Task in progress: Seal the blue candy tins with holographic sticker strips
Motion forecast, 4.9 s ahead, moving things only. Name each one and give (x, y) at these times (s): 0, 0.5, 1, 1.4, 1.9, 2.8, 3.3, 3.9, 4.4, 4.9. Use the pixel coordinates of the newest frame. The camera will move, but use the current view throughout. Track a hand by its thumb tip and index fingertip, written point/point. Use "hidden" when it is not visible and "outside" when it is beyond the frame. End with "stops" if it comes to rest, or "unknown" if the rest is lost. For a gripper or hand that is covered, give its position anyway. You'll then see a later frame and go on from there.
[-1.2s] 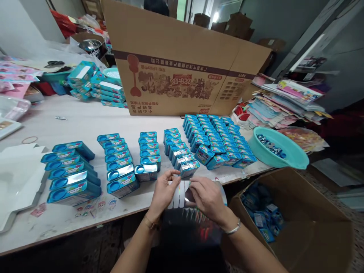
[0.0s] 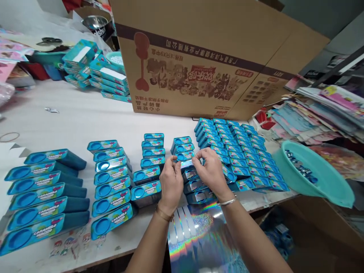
holographic sticker sheet: (202, 241) (202, 241) outside outside outside outside outside outside (217, 258) (217, 258)
blue candy tin: (146, 193) (148, 199) (144, 213) stops
holographic sticker strip: (187, 163) (186, 164) (195, 165) stops
holographic sticker strip: hidden hidden hidden hidden hidden hidden (222, 254) (276, 256) (245, 184) (215, 150)
left hand: (178, 162)/(178, 158) (177, 162)/(176, 156) (192, 212)/(183, 192) (199, 229)/(188, 210) (212, 254)/(210, 249) (217, 251)/(223, 244) (210, 247)/(217, 240) (190, 203)/(186, 183) (169, 147)/(174, 143) unknown
right hand: (195, 158)/(195, 163) (193, 160)/(193, 163) (221, 198)/(220, 199) (200, 227)/(204, 203) (220, 245)/(212, 236) (232, 259)/(219, 256) (229, 264)/(216, 261) (291, 262)/(292, 271) (261, 185)/(258, 186) (227, 146)/(227, 147)

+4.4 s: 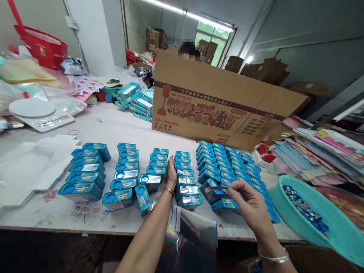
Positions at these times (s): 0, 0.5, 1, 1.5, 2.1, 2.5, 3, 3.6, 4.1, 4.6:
holographic sticker strip: (220, 188) (199, 158) (187, 151) (185, 147) (184, 152) (184, 153) (184, 144) (186, 157) (186, 158) (188, 159)
right hand: (229, 188)/(230, 192) (207, 155)/(210, 159) (192, 147)/(196, 149) (190, 145)/(188, 146) (189, 149)/(187, 150) (189, 151)/(187, 152) (190, 141)/(191, 144) (192, 155)/(191, 158) (192, 158)/(190, 159) (205, 159)/(204, 153)

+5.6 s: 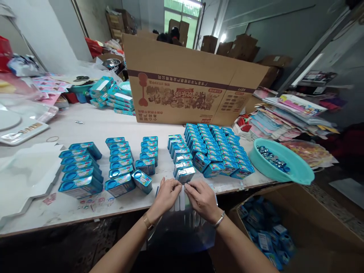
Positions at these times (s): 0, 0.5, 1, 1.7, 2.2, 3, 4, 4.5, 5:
holographic sticker sheet: (183, 221) (186, 222) (182, 208) stops
row of blue candy tins: (148, 154) (148, 154) (148, 154) (148, 154) (148, 154) (151, 163) (157, 160) (160, 161) (160, 156)
holographic sticker strip: hidden (189, 197) (183, 162) (176, 146) (179, 146) hidden hidden hidden hidden
left hand: (181, 185)/(181, 193) (175, 185)/(180, 184) (178, 161)/(178, 173) (171, 149)/(171, 150) unknown
right hand: (187, 190)/(184, 186) (194, 187)/(191, 193) (187, 154)/(189, 159) (181, 143)/(180, 146) (184, 142)/(181, 140) (134, 144)/(142, 141) (140, 144)/(142, 143) (141, 147)/(142, 146) (205, 166)/(204, 164)

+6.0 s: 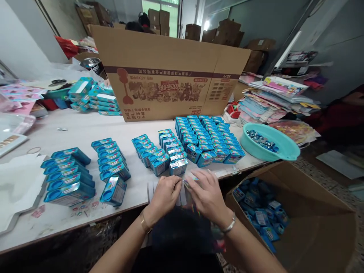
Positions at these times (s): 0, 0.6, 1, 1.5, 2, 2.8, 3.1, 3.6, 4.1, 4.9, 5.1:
holographic sticker sheet: (182, 221) (186, 220) (177, 214) (171, 204) (171, 204) (175, 209) (174, 216) (178, 219) (179, 219) (180, 221) (180, 221)
holographic sticker strip: hidden hidden (174, 179) (154, 165) (156, 163) (161, 160) stops
left hand: (180, 181)/(182, 190) (180, 181)/(183, 190) (166, 181)/(169, 177) (150, 166)/(154, 177) (150, 164)/(151, 175) (171, 185)/(165, 181) (174, 190)/(173, 192) (182, 184)/(188, 189) (183, 183)/(186, 191) (181, 184)/(188, 188) (180, 183)/(188, 187)
right hand: (193, 188)/(187, 177) (187, 185)/(183, 185) (181, 170)/(182, 177) (158, 158)/(160, 162) (160, 155)/(161, 159) (171, 152)/(166, 150) (187, 183)/(183, 179) (190, 187)/(184, 183) (192, 187)/(181, 181) (192, 188)/(186, 184) (192, 186)/(188, 186)

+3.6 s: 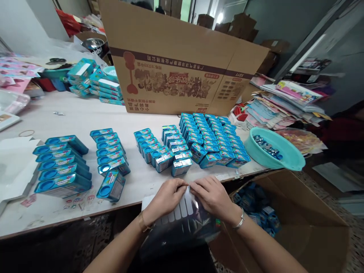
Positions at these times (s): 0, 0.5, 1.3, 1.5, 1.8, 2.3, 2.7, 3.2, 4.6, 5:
holographic sticker sheet: (181, 224) (182, 225) (184, 228) (184, 228) (182, 228) (182, 225) (181, 226) (159, 204) stops
holographic sticker strip: hidden hidden hidden hidden hidden hidden (179, 181) (155, 158) (159, 153) (159, 153)
holographic sticker strip: hidden hidden hidden hidden hidden hidden (189, 188) (166, 167) (160, 156) (145, 148)
left hand: (186, 187)/(192, 191) (188, 186)/(190, 194) (186, 187)/(193, 191) (185, 186)/(193, 190) (185, 184)/(192, 187) (184, 183)/(188, 191) (174, 185)/(179, 181) (150, 160)/(155, 172) (143, 157)/(158, 162) (140, 150)/(143, 160)
right hand: (194, 191)/(188, 185) (197, 191)/(186, 184) (198, 192)/(191, 188) (198, 190)/(193, 190) (197, 187)/(186, 178) (195, 188)/(188, 187) (188, 171)/(188, 178) (156, 151)/(161, 156) (153, 141)/(158, 141) (148, 141)/(149, 139)

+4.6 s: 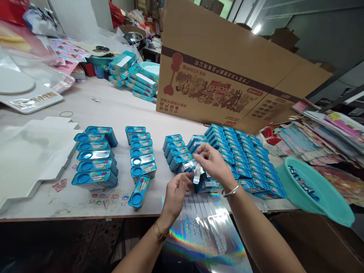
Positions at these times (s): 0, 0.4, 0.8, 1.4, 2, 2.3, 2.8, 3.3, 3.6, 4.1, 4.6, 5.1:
holographic sticker sheet: (204, 235) (204, 235) (204, 235) (204, 235) (206, 251) outside outside outside outside outside outside outside
holographic sticker strip: (197, 174) (182, 159) (178, 158) (179, 158) (186, 158) stops
left hand: (185, 173)/(191, 178) (177, 161)/(177, 171) (173, 160)/(174, 169) (170, 164)/(172, 165) (206, 214)/(197, 198) (225, 216)/(223, 214) (245, 214)/(237, 228) (236, 206)/(232, 219) (230, 200)/(227, 212) (233, 203)/(229, 216) (235, 202)/(230, 216) (241, 212)/(235, 228)
right hand: (193, 154)/(196, 154) (186, 153)/(187, 150) (185, 153)/(181, 150) (189, 154)/(182, 150) (225, 212)/(229, 203) (244, 231)/(247, 213) (260, 223)/(251, 216) (252, 223)/(240, 213) (250, 226)/(236, 213) (258, 227)/(239, 211) (262, 234)/(241, 218) (262, 218)/(256, 212)

